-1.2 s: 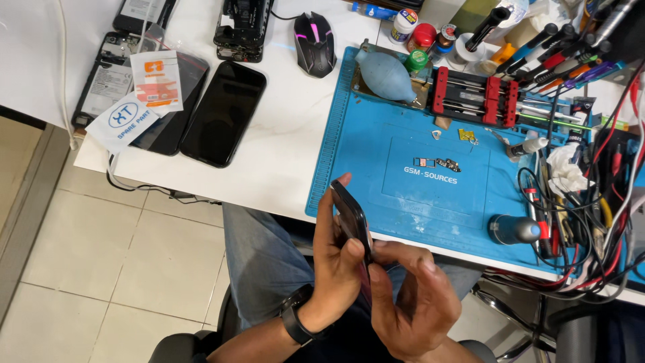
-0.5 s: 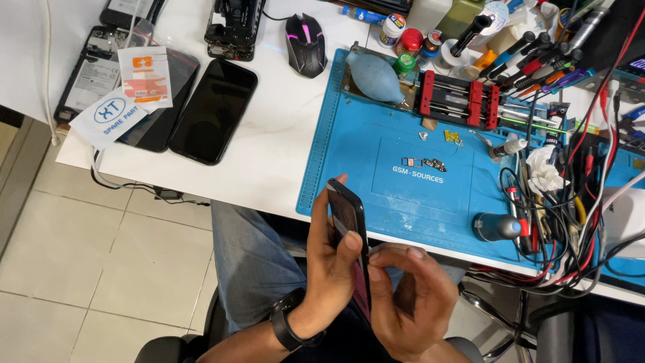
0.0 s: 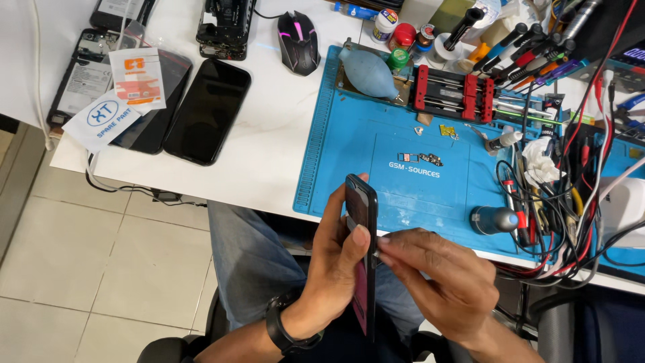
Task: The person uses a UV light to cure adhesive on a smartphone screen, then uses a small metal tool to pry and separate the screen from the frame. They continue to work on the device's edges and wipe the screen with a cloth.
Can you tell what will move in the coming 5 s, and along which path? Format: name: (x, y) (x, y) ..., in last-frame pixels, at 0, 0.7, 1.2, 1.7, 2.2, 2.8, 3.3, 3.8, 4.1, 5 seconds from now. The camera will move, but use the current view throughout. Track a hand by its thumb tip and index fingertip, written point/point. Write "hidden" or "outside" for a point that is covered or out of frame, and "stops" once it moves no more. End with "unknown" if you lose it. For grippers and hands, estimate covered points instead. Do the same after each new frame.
black smartphone with pink lit screen: (363, 254) (366, 253) (348, 239) (346, 232) (317, 237) (209, 263) (14, 352) (118, 279) (162, 248) (300, 239)
crumpled white tissue: (540, 161) (540, 161) (540, 161) (540, 161) (540, 161) (540, 161) (540, 161) (540, 161) (540, 161) (545, 70)
left hand: (360, 231)/(365, 176) (364, 221)/(370, 186) (341, 202)/(351, 171) (356, 211)/(332, 176) (308, 219)/(303, 202) (170, 257)/(193, 222) outside (85, 261)/(107, 221) (155, 240)/(170, 215) (289, 209)/(282, 212)
right hand: (382, 256)/(385, 242) (385, 258)/(389, 259) outside/(388, 352) (420, 241)/(421, 247) (422, 262)/(425, 262) (384, 268)/(382, 284) (252, 179)/(254, 171) (235, 214)/(236, 204) (377, 285)/(373, 294) (554, 86)/(546, 60)

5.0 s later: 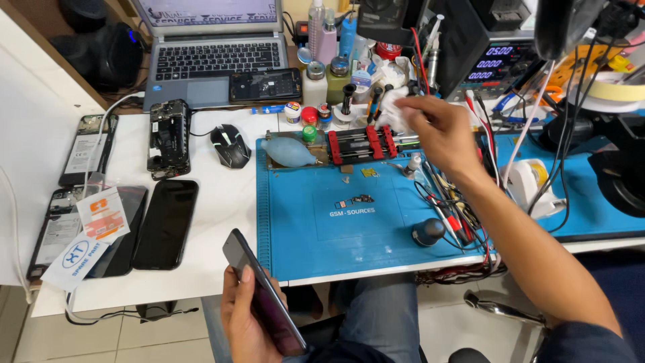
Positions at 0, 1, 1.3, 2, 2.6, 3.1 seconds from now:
black smartphone with pink lit screen: (265, 294) (246, 265) (261, 266) (300, 277) (298, 272) (282, 270)
crumpled white tissue: (395, 109) (314, 74) (309, 66) (345, 249) (311, 286) (301, 314)
left hand: (248, 271)/(244, 276) (229, 241)/(236, 239) (234, 233)/(269, 216) (278, 245)/(315, 222) (279, 260)/(300, 228) (261, 268)/(289, 230)
right hand: (407, 117)/(397, 102) (324, 64)/(319, 72) (322, 63)/(310, 53) (340, 272)/(336, 256) (307, 297)/(307, 276) (307, 308)/(301, 296)

